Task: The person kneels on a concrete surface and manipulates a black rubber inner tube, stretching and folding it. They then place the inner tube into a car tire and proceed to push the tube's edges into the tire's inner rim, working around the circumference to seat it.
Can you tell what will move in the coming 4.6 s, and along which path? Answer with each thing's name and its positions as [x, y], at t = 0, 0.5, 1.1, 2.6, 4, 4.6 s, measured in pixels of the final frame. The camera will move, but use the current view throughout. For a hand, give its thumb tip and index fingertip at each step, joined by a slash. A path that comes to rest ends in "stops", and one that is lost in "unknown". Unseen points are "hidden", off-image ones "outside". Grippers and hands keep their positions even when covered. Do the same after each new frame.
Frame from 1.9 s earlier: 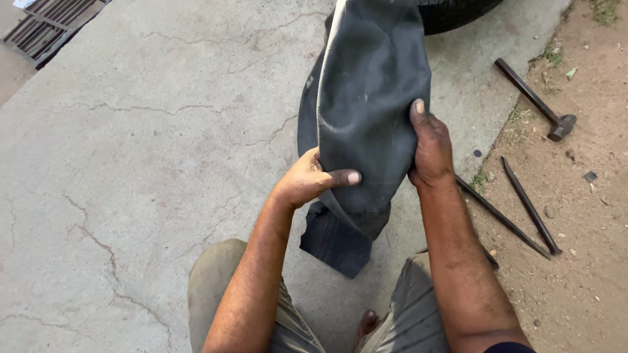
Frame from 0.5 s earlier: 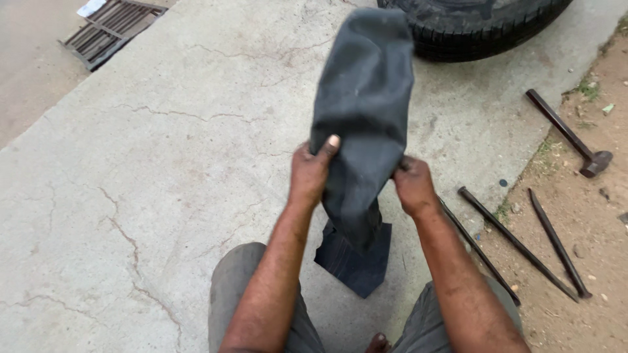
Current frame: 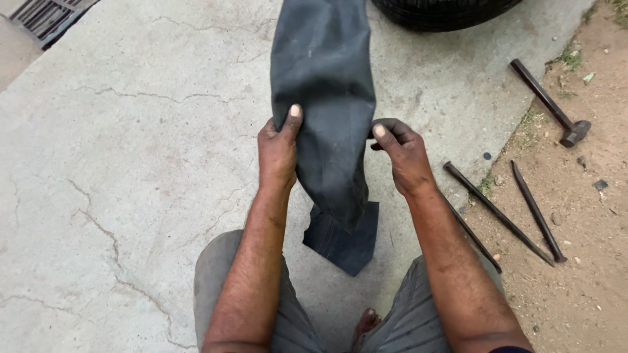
black rubber inner tube: [326, 106] [319, 89] [318, 93] [349, 115] [348, 98] [353, 114]
left hand: [296, 108]/[301, 110] [289, 106]/[292, 106] [293, 110]/[296, 110] [333, 138]/[325, 108] [327, 130]/[309, 96] [309, 129]/[318, 122]
right hand: [376, 130]/[372, 126] [356, 154]/[356, 124] [338, 163]/[328, 161] [394, 123]/[386, 119] [373, 145]/[365, 124] [369, 153]/[357, 148]

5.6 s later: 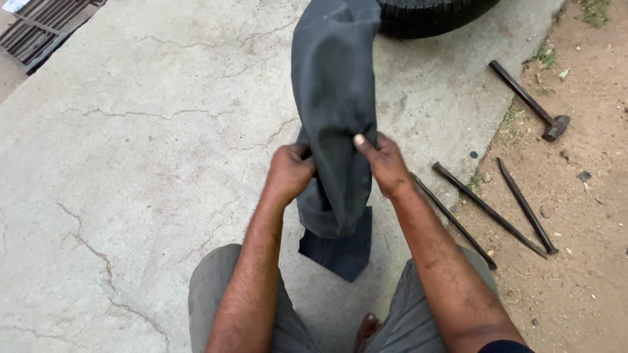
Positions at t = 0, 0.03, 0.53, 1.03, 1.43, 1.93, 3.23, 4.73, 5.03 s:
black rubber inner tube: [336, 113] [339, 111] [354, 121] [376, 115] [369, 120] [326, 115] [334, 113] [343, 123] [322, 119]
left hand: [315, 158]/[317, 147] [311, 155]/[312, 141] [306, 145]/[315, 120] [344, 158]/[334, 154] [313, 137]/[320, 135] [280, 125]/[288, 123] [326, 146]/[298, 127] [334, 179]/[325, 158] [299, 135]/[300, 123]
right hand: [359, 138]/[353, 135] [362, 136]/[357, 133] [404, 109]/[382, 115] [426, 100]/[399, 95] [435, 101]/[406, 95] [368, 154]/[366, 112] [376, 145]/[367, 115] [392, 125]/[369, 131] [371, 178]/[358, 153]

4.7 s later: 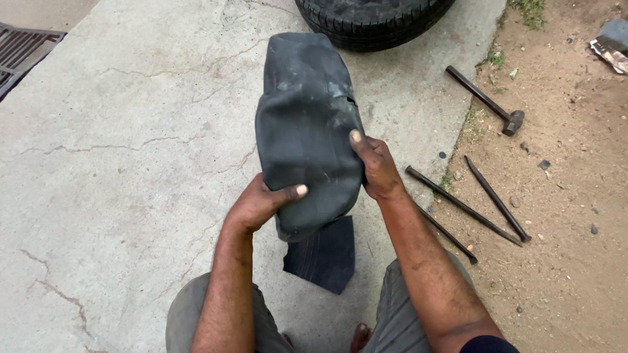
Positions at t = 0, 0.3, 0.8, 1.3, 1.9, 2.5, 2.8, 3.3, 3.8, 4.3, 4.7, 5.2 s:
black rubber inner tube: [309, 135] [287, 134] [301, 126] [333, 120] [318, 146] [327, 148] [325, 156] [322, 159] [338, 160] [334, 126] [332, 156] [312, 147]
left hand: [305, 191]/[297, 171] [265, 152]/[267, 140] [292, 192]/[277, 147] [294, 173]/[295, 169] [273, 98]/[290, 99] [317, 204]/[311, 165] [298, 165]/[295, 155] [298, 148]/[295, 143] [300, 133]/[296, 127] [449, 103]/[473, 92] [329, 186]/[330, 183] [287, 205]/[264, 181]
right hand: [355, 133]/[336, 141] [341, 186]/[327, 162] [344, 132]/[337, 137] [383, 108]/[358, 102] [358, 176]/[350, 164] [377, 127]/[356, 128] [390, 125]/[353, 114] [351, 193]/[341, 168] [357, 176]/[345, 173] [339, 146]/[324, 158] [298, 226]/[300, 231] [320, 221]/[324, 204]

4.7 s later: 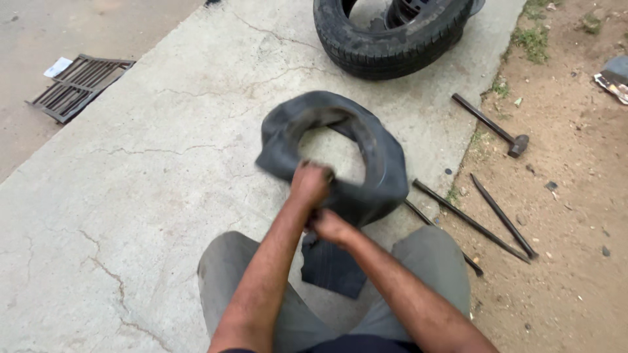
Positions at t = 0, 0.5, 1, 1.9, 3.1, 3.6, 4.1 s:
black rubber inner tube: [336, 157] [321, 154] [321, 171] [324, 161] [324, 165] stops
left hand: [331, 182]/[332, 180] [294, 205]/[275, 182] [281, 214]/[285, 218] [289, 181]/[286, 183] [307, 192]/[310, 197] [305, 193]/[308, 198] [305, 188]/[304, 198]
right hand: [302, 216]/[304, 223] [324, 221]/[328, 206] [319, 226]/[323, 224] [310, 216]/[315, 196] [322, 206]/[327, 197] [319, 204]/[321, 198] [318, 206]/[318, 199]

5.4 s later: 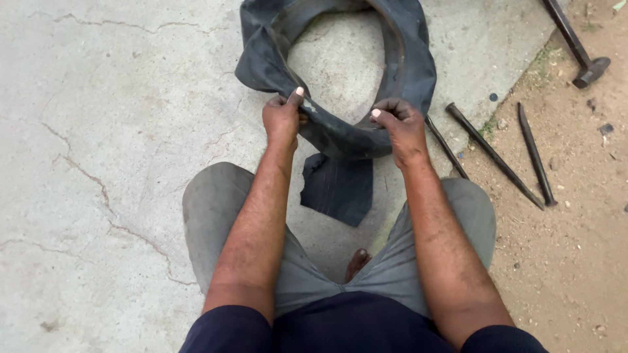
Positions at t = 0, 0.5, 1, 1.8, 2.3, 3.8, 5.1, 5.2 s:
black rubber inner tube: [338, 67] [348, 67] [356, 66] [353, 64] [356, 65] [345, 61] [360, 69] [358, 68]
left hand: [300, 89]/[297, 103] [320, 103]/[323, 111] [327, 112]/[333, 118] [332, 113]/[335, 122] [332, 115]/[332, 129] [316, 119]/[320, 119] [346, 131]/[345, 135] [343, 131]/[343, 136]
right hand: [375, 112]/[376, 107] [346, 125]/[348, 110] [342, 124]/[344, 116] [343, 127]/[344, 120] [348, 144]/[349, 121] [351, 151]/[348, 149] [361, 132]/[358, 130] [360, 132]/[357, 130]

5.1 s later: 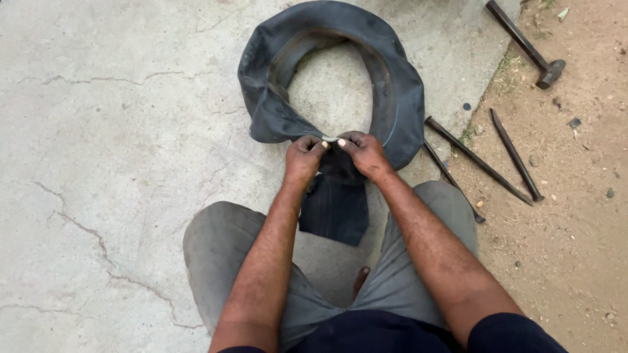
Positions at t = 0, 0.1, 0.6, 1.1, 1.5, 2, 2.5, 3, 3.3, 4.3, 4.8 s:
left hand: [325, 143]/[325, 147] [323, 143]/[324, 148] [294, 155]/[284, 162] [287, 154]/[284, 159] [279, 162]/[272, 164] [284, 161]/[263, 158] [295, 139]/[266, 114] [286, 133]/[252, 120] [253, 122]/[247, 129] [261, 151]/[260, 164] [249, 138]/[249, 150]
right hand: [340, 143]/[337, 142] [338, 143]/[336, 142] [334, 170]/[333, 160] [334, 176]/[332, 161] [337, 180]/[344, 157] [348, 178]/[348, 160] [343, 191]/[334, 164] [338, 192]/[333, 164] [337, 163]/[342, 152] [340, 155]/[333, 142] [342, 130]/[346, 129]

